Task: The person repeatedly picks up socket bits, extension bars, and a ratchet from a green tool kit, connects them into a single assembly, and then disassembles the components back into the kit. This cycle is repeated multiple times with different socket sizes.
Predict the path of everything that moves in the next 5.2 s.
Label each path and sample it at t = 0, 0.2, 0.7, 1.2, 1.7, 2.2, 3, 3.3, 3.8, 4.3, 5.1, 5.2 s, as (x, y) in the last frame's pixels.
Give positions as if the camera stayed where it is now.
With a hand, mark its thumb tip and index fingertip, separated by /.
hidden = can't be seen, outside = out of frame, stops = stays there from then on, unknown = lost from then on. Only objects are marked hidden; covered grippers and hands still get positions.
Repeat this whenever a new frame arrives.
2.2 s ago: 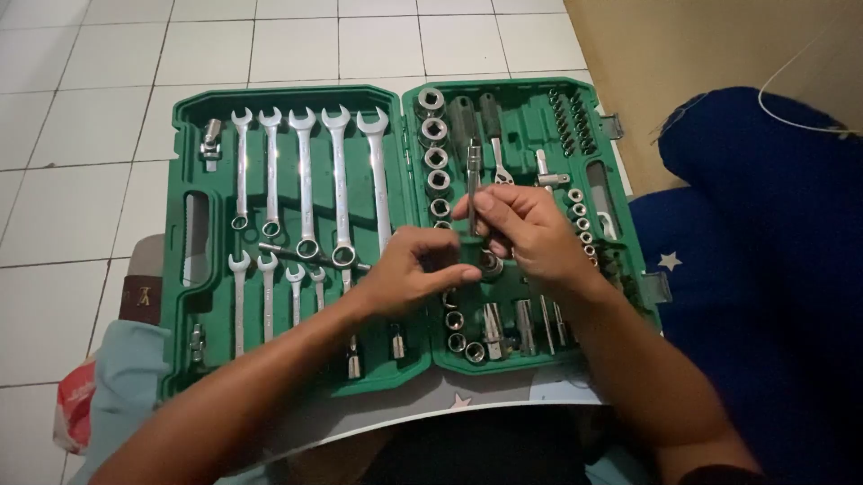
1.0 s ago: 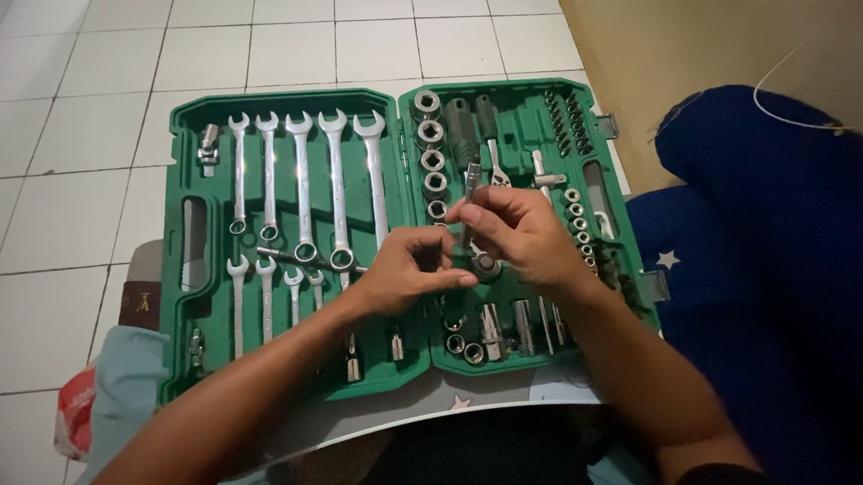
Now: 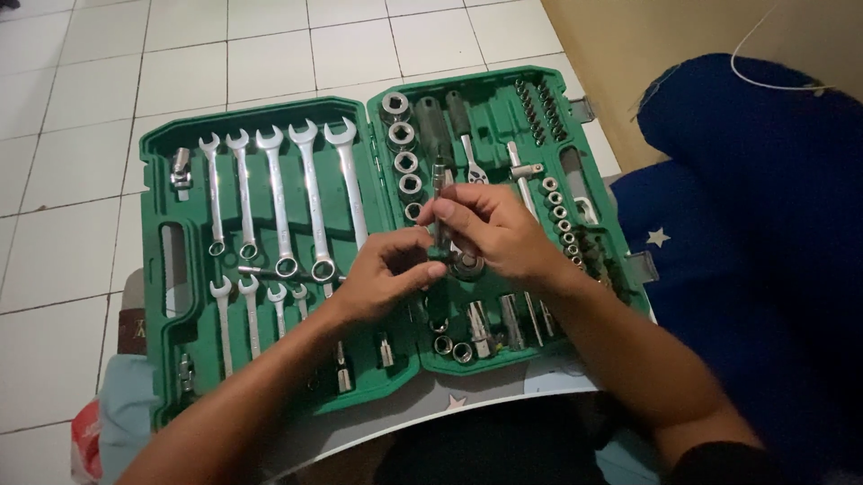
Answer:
green-handled spinner driver: (440, 248) (441, 244) (438, 246) (444, 252) (442, 249) (448, 254) (455, 260) (455, 262) (452, 261) (457, 260) stops
left hand: (445, 267)/(446, 268) (441, 265)/(448, 269) (450, 268)/(451, 265) (454, 271)/(456, 266) (449, 272)/(454, 263) (466, 279)/(472, 272) (475, 276)/(471, 277) (476, 277)/(470, 278) (473, 276)/(471, 279) (473, 276)/(471, 278) (476, 275)/(469, 286) (475, 267)/(475, 278)
right hand: (442, 202)/(421, 223) (446, 200)/(424, 219) (440, 200)/(423, 224) (440, 200)/(432, 230) (454, 191)/(428, 193) (450, 196)/(418, 187) (455, 181)/(429, 168) (452, 180)/(423, 178) (451, 179)/(420, 170) (459, 170)/(426, 170) (453, 164)/(427, 170) (453, 167)/(421, 162)

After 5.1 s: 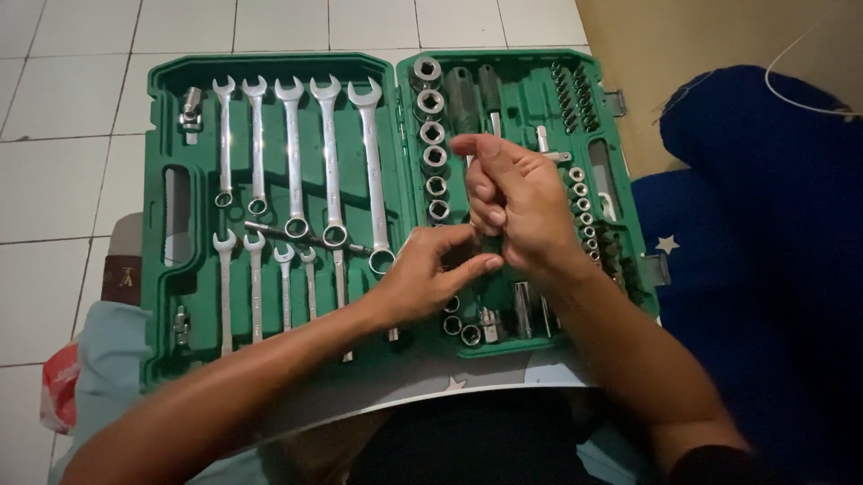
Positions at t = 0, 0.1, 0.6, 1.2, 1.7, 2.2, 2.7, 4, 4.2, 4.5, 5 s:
green-handled spinner driver: (484, 242) (483, 238) (480, 250) (438, 174) (429, 169) (422, 165) (418, 166) (420, 167) (423, 170) stops
small screwdriver bit socket: (481, 144) (481, 143) (472, 144) (519, 115) (498, 127) (485, 137) (485, 138) (614, 77) (603, 86) (598, 70) (576, 57)
left hand: (497, 258)/(488, 269) (499, 250)/(496, 262) (504, 262)/(499, 266) (450, 198)/(462, 194) (432, 183)/(447, 175) (414, 187)/(436, 177) (401, 179)/(440, 176) (427, 191)/(422, 169) (429, 192)/(428, 172) stops
right hand: (489, 138)/(460, 142) (491, 141)/(455, 133) (487, 152)/(450, 156) (521, 130)/(505, 110) (503, 143)/(490, 104) (490, 149)/(482, 114) (496, 141)/(489, 104) (630, 65)/(615, 57) (608, 86)/(605, 76) (610, 60)/(603, 54) (575, 43)/(581, 45)

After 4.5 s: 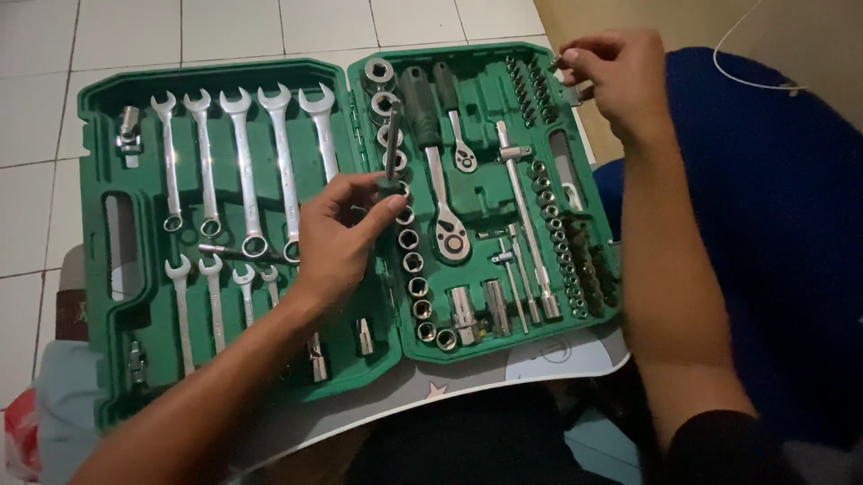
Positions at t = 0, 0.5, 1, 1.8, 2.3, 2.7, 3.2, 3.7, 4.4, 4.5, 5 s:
small screwdriver bit socket: (557, 63) (535, 51) hidden hidden hidden hidden hidden hidden hidden hidden hidden
short chrome socket: (538, 168) (538, 168) (538, 168) (538, 168) (538, 168) (538, 168) (538, 168) (540, 171) (540, 170) (534, 155) (474, 111)
left hand: (398, 201)/(393, 180) (399, 204)/(394, 184) (397, 202)/(394, 182) (417, 202)/(409, 188) (402, 198)/(397, 185) (402, 208)/(404, 199) (404, 210)/(406, 203) (405, 207)/(404, 199) (408, 207)/(406, 199) (409, 208)/(405, 198) (389, 202)/(395, 191)
right hand: (568, 53)/(560, 47) (534, 37)/(540, 38) (535, 42)/(543, 43) (425, 167)/(423, 159) (505, 119)/(499, 121) (565, 79)/(556, 88) (559, 99)/(557, 99) (544, 173)/(548, 162) (532, 170)/(549, 166) (533, 159)/(548, 150) (497, 106)/(467, 100)

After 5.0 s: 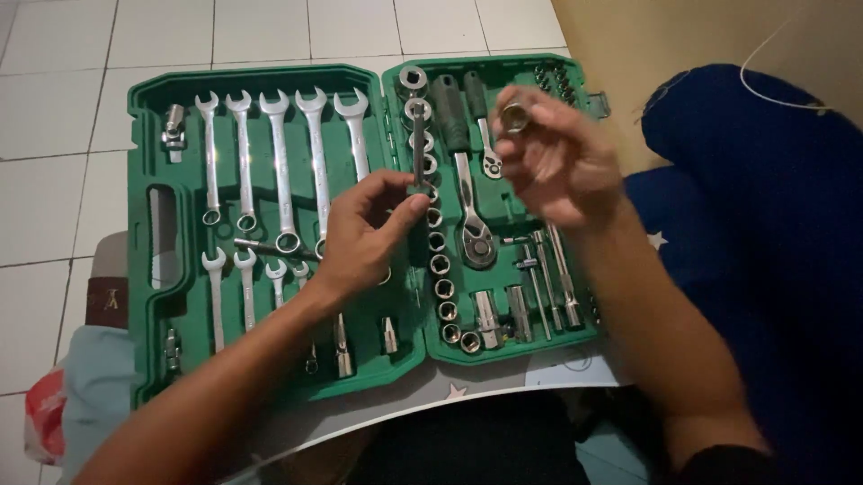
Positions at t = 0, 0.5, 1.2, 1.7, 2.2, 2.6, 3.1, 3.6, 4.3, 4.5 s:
short chrome socket: (514, 117) (485, 169) (489, 178) (483, 183) (475, 167) (474, 171) (469, 165) (479, 170) (472, 167) (475, 163)
left hand: (422, 202)/(427, 192) (434, 216)/(430, 190) (426, 210)/(427, 191) (427, 210)/(427, 189) (422, 205)/(424, 187) (420, 203)/(422, 185) (419, 204)/(421, 187) (421, 204)/(422, 188) stops
right hand: (534, 113)/(505, 107) (500, 171)/(462, 153) (483, 197)/(501, 132) (487, 199)/(481, 152) (493, 172)/(467, 134) (492, 177)/(469, 136) (484, 182)/(459, 132) (492, 181)/(474, 139) (489, 176)/(466, 130) (492, 177)/(462, 135)

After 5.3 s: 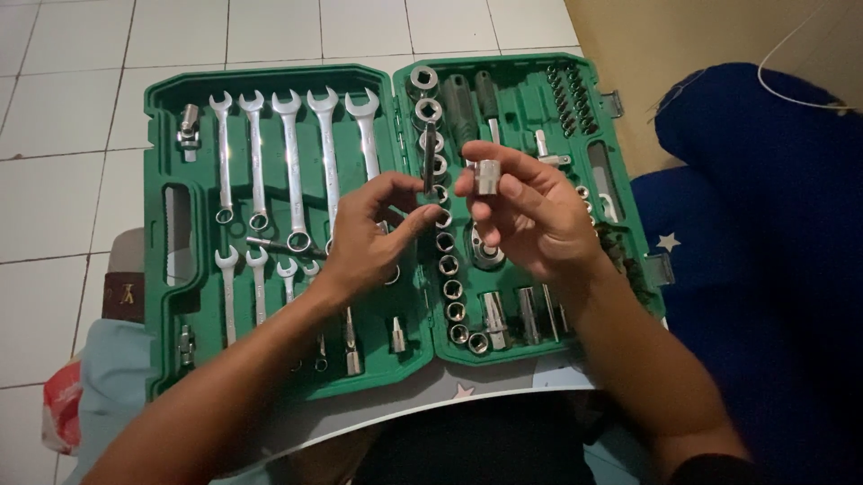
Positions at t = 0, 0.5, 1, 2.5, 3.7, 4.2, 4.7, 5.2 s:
right hand: (505, 183)/(469, 147) (509, 183)/(476, 148) (503, 192)/(475, 144) (498, 186)/(479, 151) (498, 187)/(482, 142) (500, 186)/(481, 143) (490, 200)/(482, 152) (495, 194)/(487, 152)

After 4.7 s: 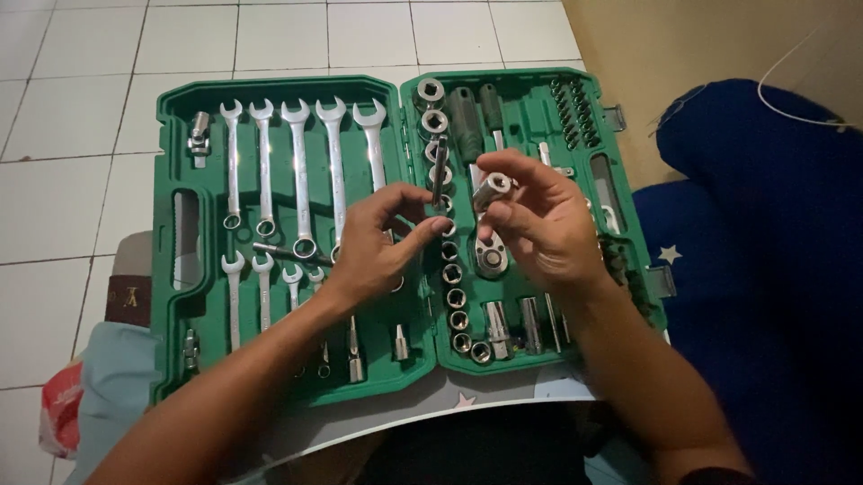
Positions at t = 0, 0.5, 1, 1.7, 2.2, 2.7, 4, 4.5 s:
green-handled spinner driver: (436, 205) (437, 206) (431, 212) (427, 197) (427, 197) (437, 204) (439, 221) (439, 225)
short chrome socket: (492, 190) (493, 191) (485, 179) (494, 178) (506, 164) (520, 155) (515, 158) (507, 158)
left hand: (440, 219)/(439, 200) (439, 219)/(438, 201) (426, 217)/(441, 208) (428, 209)/(429, 183) (421, 207)/(438, 172) (429, 217)/(446, 182) (442, 225)/(455, 196) (452, 233)/(457, 203)
right hand: (495, 209)/(488, 163) (500, 204)/(492, 162) (502, 188)/(486, 148) (509, 187)/(487, 144) (517, 178)/(509, 144) (532, 165)/(528, 128) (527, 164)/(524, 135) (522, 160)/(516, 126)

